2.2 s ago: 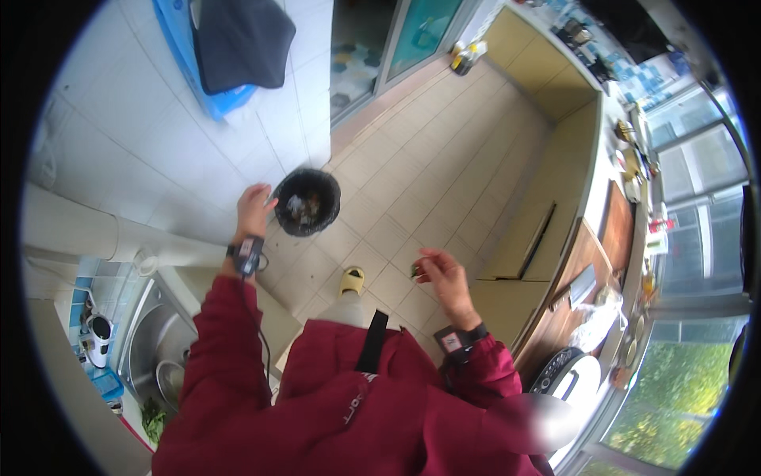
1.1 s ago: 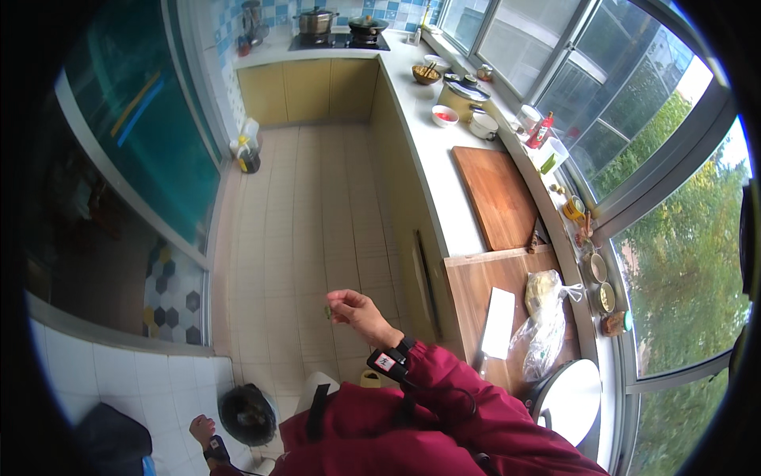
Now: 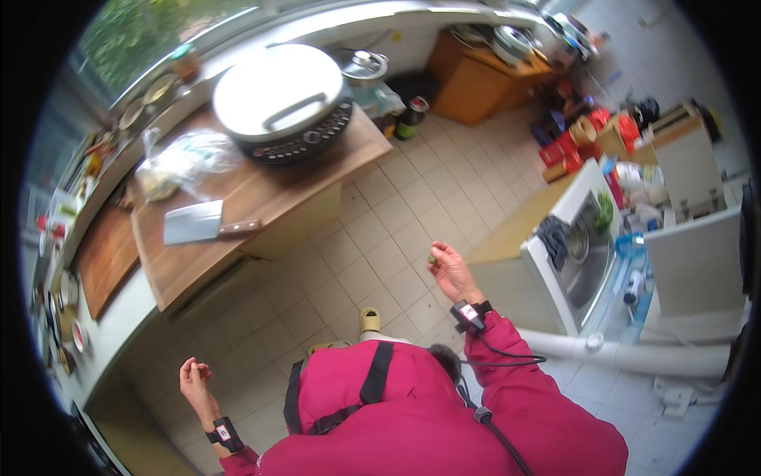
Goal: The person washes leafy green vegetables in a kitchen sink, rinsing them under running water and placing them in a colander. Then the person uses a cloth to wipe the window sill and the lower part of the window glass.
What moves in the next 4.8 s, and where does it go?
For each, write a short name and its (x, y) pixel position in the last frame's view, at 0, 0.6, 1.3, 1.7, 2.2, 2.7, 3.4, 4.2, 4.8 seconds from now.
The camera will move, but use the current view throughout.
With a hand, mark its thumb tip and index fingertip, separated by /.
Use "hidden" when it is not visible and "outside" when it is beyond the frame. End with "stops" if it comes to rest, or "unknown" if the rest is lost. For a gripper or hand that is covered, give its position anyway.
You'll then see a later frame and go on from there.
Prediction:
dark grey cloth: (553, 238) (553, 238) (553, 238) (551, 236) (536, 248) (561, 177) (504, 71) (541, 85) (536, 80)
left hand: (193, 364)/(194, 359) (284, 238)/(288, 237) (335, 172)/(338, 173) (394, 138)/(396, 138) (465, 111)/(466, 113) (504, 96)/(504, 99) (528, 71)/(529, 63) (561, 62)/(560, 58) (536, 59)/(534, 61)
right hand: (435, 252)/(434, 247) (492, 357)/(491, 355) (494, 357)/(496, 355) (548, 260)/(560, 254) (539, 246)/(547, 242) (571, 176)/(575, 179) (544, 83)/(541, 80) (546, 78)/(540, 72) (534, 70)/(534, 69)

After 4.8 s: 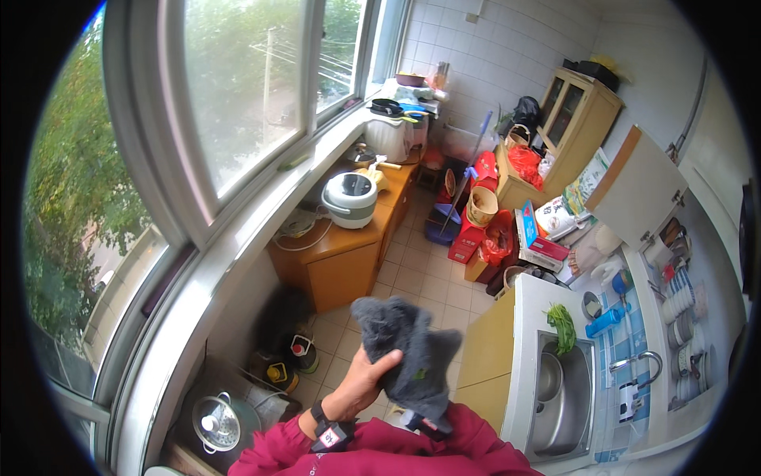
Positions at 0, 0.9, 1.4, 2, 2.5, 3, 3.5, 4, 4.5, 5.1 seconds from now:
dark grey cloth: (410, 351) (458, 261) (474, 202) (457, 170) (457, 160) (442, 158) (460, 171) (419, 166) (431, 187) (407, 183)
left hand: (394, 349)/(391, 332) (447, 240)/(432, 237) (454, 121)/(458, 127) (465, 99)/(469, 106) (473, 98)/(477, 96) (455, 101)/(461, 96) (457, 101)/(463, 105) (435, 163)/(432, 163) (449, 166)/(444, 166) (424, 166)/(417, 158)
right hand: (399, 352)/(397, 329) (455, 228)/(456, 219) (455, 178)/(462, 175) (447, 147)/(451, 143) (440, 140)/(442, 134) (433, 137)/(437, 131) (444, 145)/(446, 139) (439, 148)/(435, 140) (442, 164)/(443, 169) (415, 171)/(406, 173)

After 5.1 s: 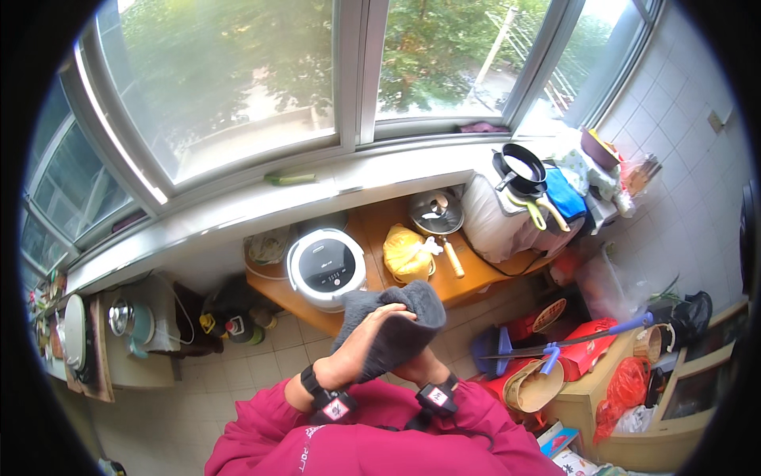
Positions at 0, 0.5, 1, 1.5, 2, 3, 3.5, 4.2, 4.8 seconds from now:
dark grey cloth: (398, 324) (370, 302) (294, 298) (241, 328) (161, 386) (107, 454) outside hidden hidden
left hand: (403, 346)/(411, 322) (271, 279)/(276, 271) (212, 356)/(215, 350) (192, 423)/(191, 417) (163, 475)/(163, 471) outside outside outside outside
right hand: (394, 334)/(374, 324) (354, 286)/(350, 275) (283, 288)/(279, 283) (223, 332)/(221, 329) (152, 390)/(154, 385) (115, 465)/(117, 469) outside unknown

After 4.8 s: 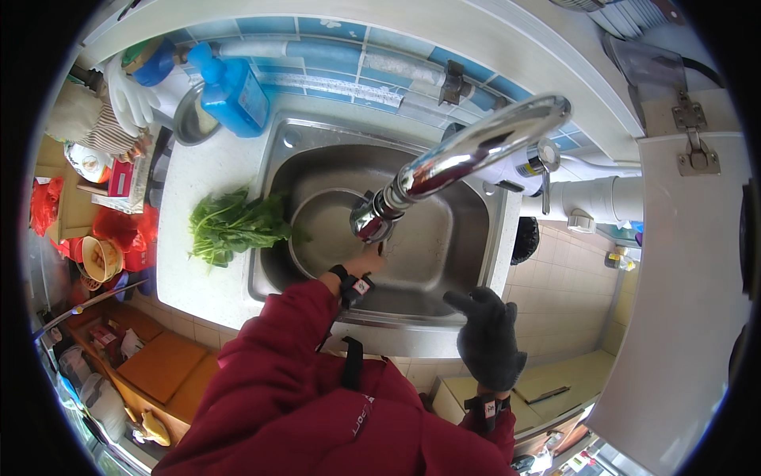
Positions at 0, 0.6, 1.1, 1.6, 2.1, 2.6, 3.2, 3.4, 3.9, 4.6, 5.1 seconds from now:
dark grey cloth: (489, 337) (443, 280) (434, 286) (439, 287) (454, 297) (358, 243) (349, 231) (359, 233) (357, 246) (351, 237) (370, 245)
round steel bowl: (334, 233) (360, 242) stops
left hand: (385, 257)/(381, 241) (362, 249)/(365, 233) (349, 244)/(349, 241) (339, 235)/(341, 229) (380, 276)/(380, 273) (322, 226)/(318, 205) (357, 257)/(343, 242) (354, 243)/(346, 240) (356, 255)/(358, 247) (347, 246)/(345, 240) (359, 250)/(361, 239)
right hand: (472, 318)/(472, 294) (413, 268)/(426, 230) (414, 279)/(417, 253) (420, 275)/(413, 257) (436, 287)/(429, 263) (399, 264)/(397, 258) (368, 252)/(366, 236) (369, 239)/(372, 231) (362, 231)/(368, 242) (349, 249)/(358, 246) (375, 227)/(383, 229)

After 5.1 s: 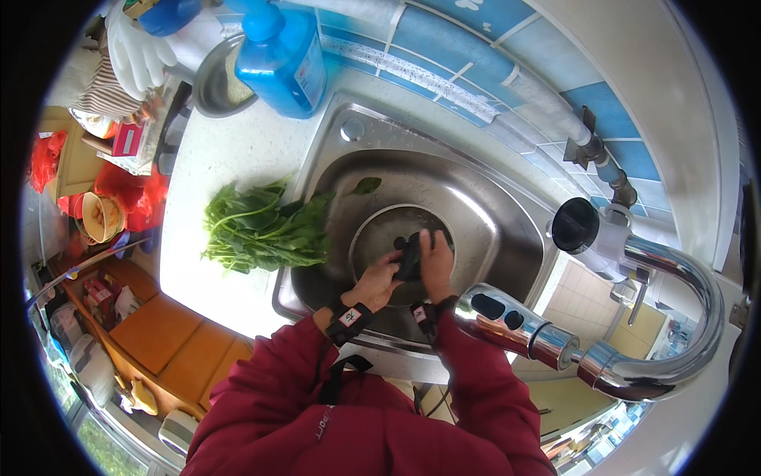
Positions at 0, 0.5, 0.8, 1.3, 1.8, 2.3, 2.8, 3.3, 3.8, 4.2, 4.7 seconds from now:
dark grey cloth: (410, 257) (398, 247) (394, 260) (403, 240) (394, 242) (455, 293) (476, 297) (418, 249) (392, 257) (458, 298) (494, 300)
left hand: (398, 263)/(399, 248) (384, 252)/(382, 246) (398, 241)/(402, 243) (386, 257)/(373, 244) (378, 256)/(374, 242) (425, 291)/(440, 248) (379, 263)/(380, 247) (367, 264)/(370, 255) (368, 262)/(372, 251) (435, 304)/(455, 259) (484, 307)/(487, 284)
right hand: (419, 239)/(427, 242) (407, 249)/(415, 240) (382, 286)/(392, 283) (429, 235)/(433, 241) (409, 255)/(414, 247) (473, 297)/(472, 280) (495, 294)/(497, 279) (398, 274)/(397, 258) (407, 274)/(405, 259) (478, 303)/(473, 280) (506, 300)/(500, 287)

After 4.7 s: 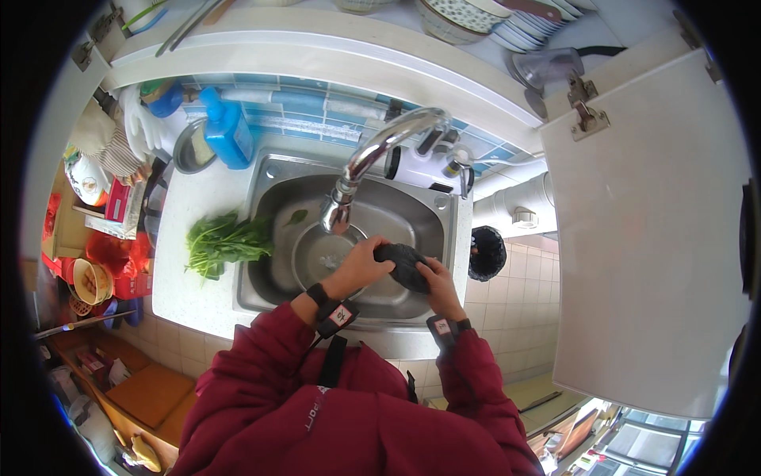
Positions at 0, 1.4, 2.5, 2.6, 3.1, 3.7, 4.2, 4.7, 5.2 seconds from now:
dark grey cloth: (404, 264) (379, 276) (401, 290) (403, 291) (376, 300) (395, 295) (383, 275) (328, 267) (326, 261)
left hand: (390, 264)/(389, 249) (387, 260)/(395, 268) (396, 293)/(400, 283) (394, 293)/(400, 280) (388, 307)/(384, 307) (390, 294)/(393, 287) (376, 292)/(376, 283) (337, 284)/(332, 282) (334, 277)/(331, 269)
right hand: (418, 264)/(413, 259) (383, 299)/(388, 276) (394, 299)/(390, 283) (392, 302)/(389, 280) (386, 300)/(373, 271) (387, 300)/(388, 295) (399, 301)/(399, 263) (374, 284)/(383, 279) (361, 269)/(365, 274)

